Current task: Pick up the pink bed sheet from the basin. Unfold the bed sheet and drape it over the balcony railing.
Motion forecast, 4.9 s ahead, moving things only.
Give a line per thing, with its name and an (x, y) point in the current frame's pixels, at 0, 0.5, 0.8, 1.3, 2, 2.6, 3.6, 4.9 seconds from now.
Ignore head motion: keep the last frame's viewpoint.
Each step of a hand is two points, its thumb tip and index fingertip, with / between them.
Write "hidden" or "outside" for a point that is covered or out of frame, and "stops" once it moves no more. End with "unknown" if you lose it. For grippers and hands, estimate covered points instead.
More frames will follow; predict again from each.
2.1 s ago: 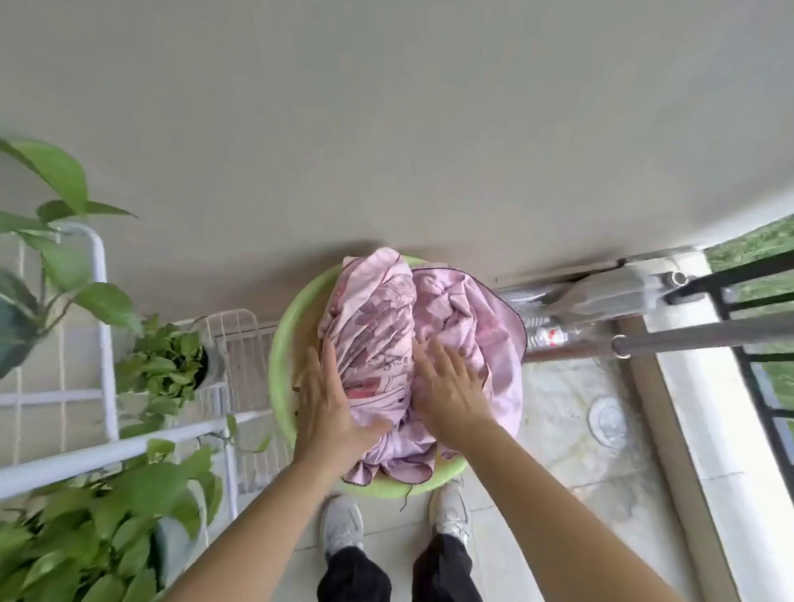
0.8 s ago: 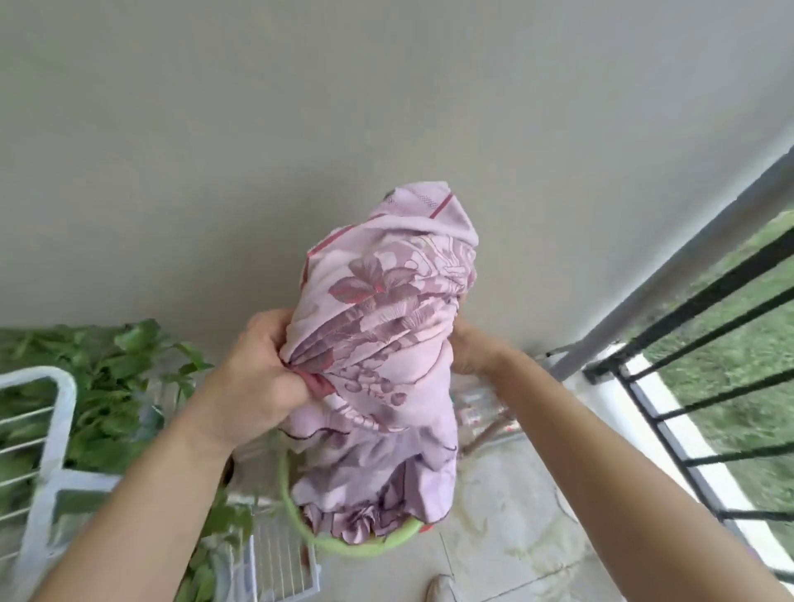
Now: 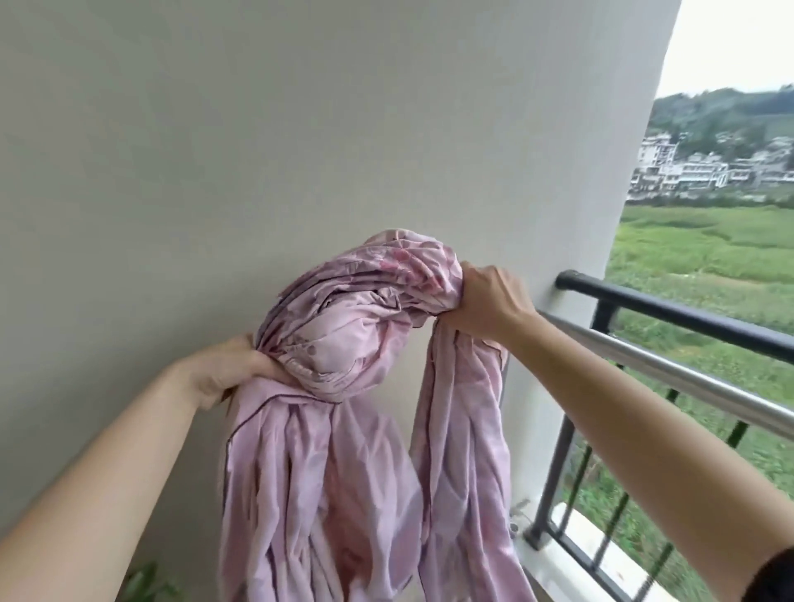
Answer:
pink floral bed sheet: (360, 410) (370, 402) (396, 360) (485, 359) outside hidden hidden hidden
left hand: (301, 395)/(320, 358) (335, 371)/(339, 347) (366, 315)/(345, 300) (510, 329)/(479, 298) outside unknown
right hand: (444, 303)/(462, 285) (449, 289)/(465, 273) (445, 260)/(450, 247) (577, 265)/(584, 248) outside unknown

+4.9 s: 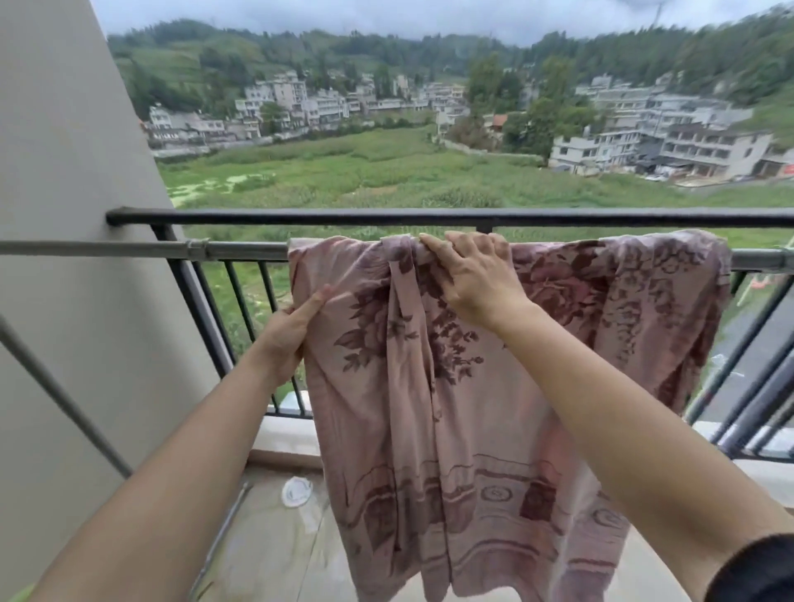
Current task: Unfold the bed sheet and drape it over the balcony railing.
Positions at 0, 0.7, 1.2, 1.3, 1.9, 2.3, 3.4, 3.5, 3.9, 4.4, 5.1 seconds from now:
pink floral bed sheet: (484, 391) (386, 395) (291, 350) (286, 336) (219, 302) (177, 320) (262, 323) (258, 317) (266, 325) (176, 305) (171, 323)
left hand: (336, 291)/(343, 302) (159, 285)/(206, 293) (168, 271)/(182, 258) (140, 232)/(163, 242) outside (28, 277)/(39, 300) (184, 305)/(172, 286) (151, 288)/(153, 285) (126, 285)/(132, 286) outside outside
right hand: (435, 267)/(427, 234) (378, 235)/(377, 216) (200, 220)/(177, 222) (186, 240)/(180, 256) (74, 177)/(100, 183) (81, 221)/(65, 231) (239, 261)/(225, 268) (217, 233)/(192, 247) (161, 254)/(163, 266) (39, 160)/(48, 165) (38, 230)/(50, 250)

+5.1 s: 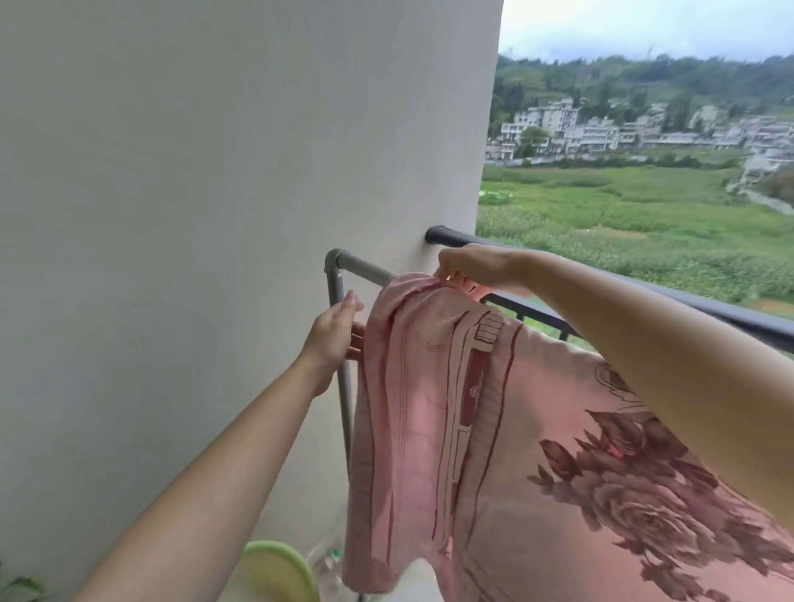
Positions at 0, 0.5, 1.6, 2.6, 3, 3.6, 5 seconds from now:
pink floral bed sheet: (546, 459) (521, 442) (445, 385) (488, 459) (470, 462) (435, 440) (532, 564)
left hand: (360, 293)/(373, 313) (372, 291)/(375, 307) (328, 252)/(342, 277) (311, 234)/(302, 239) (324, 259)/(346, 264) (337, 224)/(334, 214) (316, 247)/(319, 240)
right hand: (439, 270)/(439, 297) (426, 284)/(432, 298) (345, 242)/(363, 265) (469, 288)/(495, 314) (477, 291)/(486, 263) (389, 283)/(443, 303) (684, 469)/outside

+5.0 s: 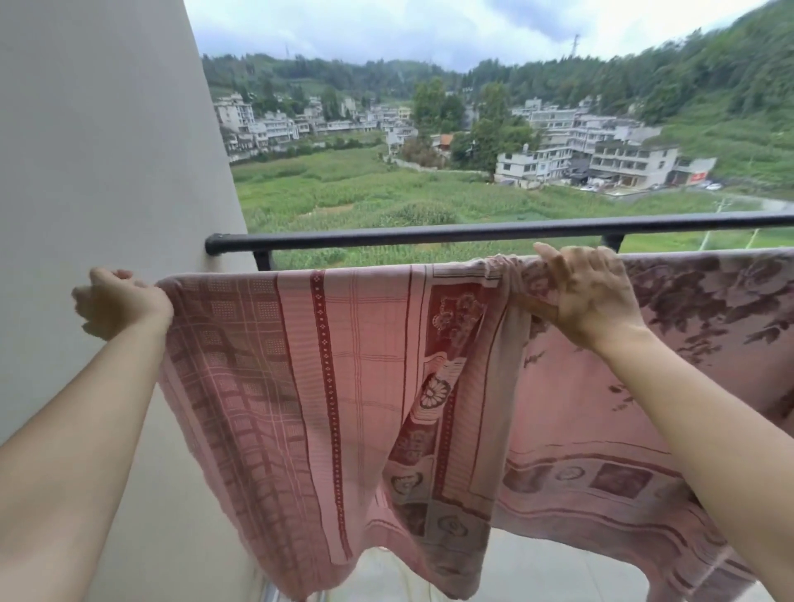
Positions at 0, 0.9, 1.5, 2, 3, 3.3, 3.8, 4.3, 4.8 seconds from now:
pink floral bed sheet: (484, 403) (554, 398) (587, 396) (688, 397) outside outside outside outside outside
left hand: (129, 288)/(123, 280) (388, 264)/(370, 285) (556, 256)/(530, 265) (679, 247)/(636, 257) outside outside outside outside outside
right hand: (518, 299)/(545, 247) (633, 272)/(636, 232) (675, 299)/(694, 243) outside outside outside outside outside outside

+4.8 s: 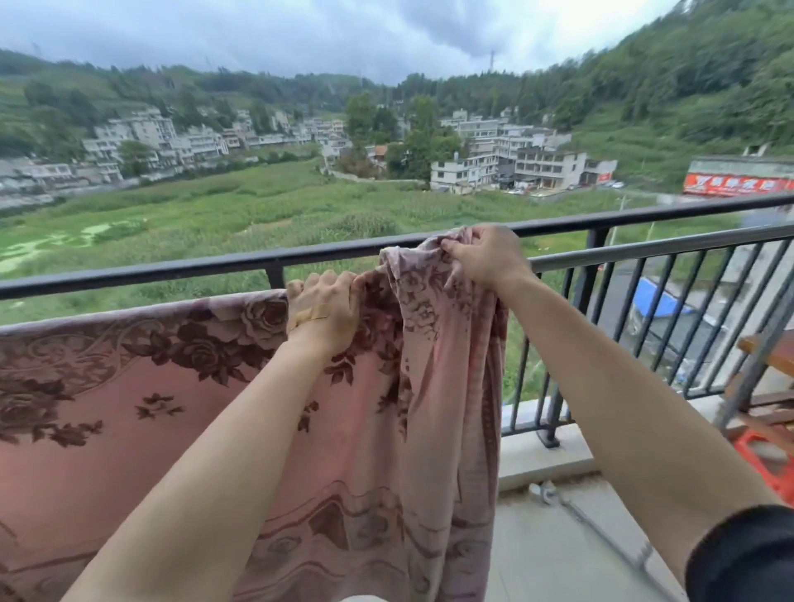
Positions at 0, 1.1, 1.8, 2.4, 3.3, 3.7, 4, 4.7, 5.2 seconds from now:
pink floral bed sheet: (298, 441) (417, 435) (535, 339) (631, 351) (769, 330) (741, 320) (716, 298) outside outside
left hand: (358, 278)/(354, 286) (370, 279)/(346, 288) (571, 229)/(543, 254) (571, 228)/(535, 257) (672, 234)/(648, 258) (763, 202)/(715, 232) outside/(765, 237) (785, 213)/(755, 233) (784, 217)/(760, 230)
right hand: (441, 241)/(459, 260) (585, 297)/(596, 250) (634, 229)/(621, 253) (770, 229)/(743, 248) outside outside outside outside outside

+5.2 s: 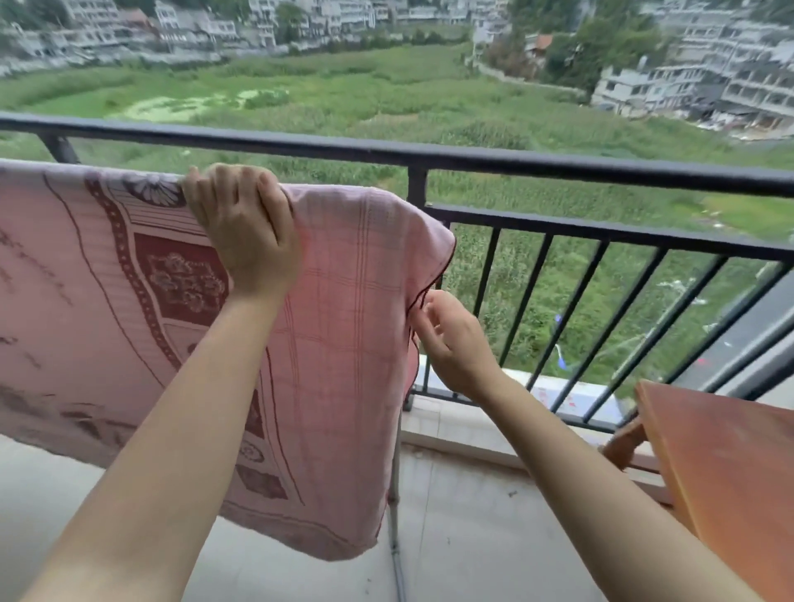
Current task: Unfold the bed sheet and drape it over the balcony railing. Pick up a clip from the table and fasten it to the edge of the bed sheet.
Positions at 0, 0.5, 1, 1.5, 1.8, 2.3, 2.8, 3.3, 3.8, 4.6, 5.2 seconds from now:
pink floral bed sheet: (223, 341) (249, 311) (269, 329) (232, 329) (274, 345) outside outside outside outside (283, 389) (345, 398)
pair of pale gray clips: hidden hidden hidden hidden hidden outside outside outside outside (549, 389) (520, 358)
left hand: (250, 175)/(260, 194) (428, 377)/(342, 341) (368, 438)/(367, 429) (406, 420)/(403, 415) (439, 449)/(442, 456) (692, 547)/(673, 514) outside outside (687, 547)/(675, 518) (422, 332)/(411, 331) (437, 278)/(438, 294)
right hand: (415, 310)/(421, 323) (402, 330)/(403, 340) (448, 321)/(442, 318) (438, 350)/(449, 365) (471, 392)/(472, 398) outside outside outside (788, 555)/(782, 544) (537, 392)/(543, 386) (518, 370)/(513, 344)

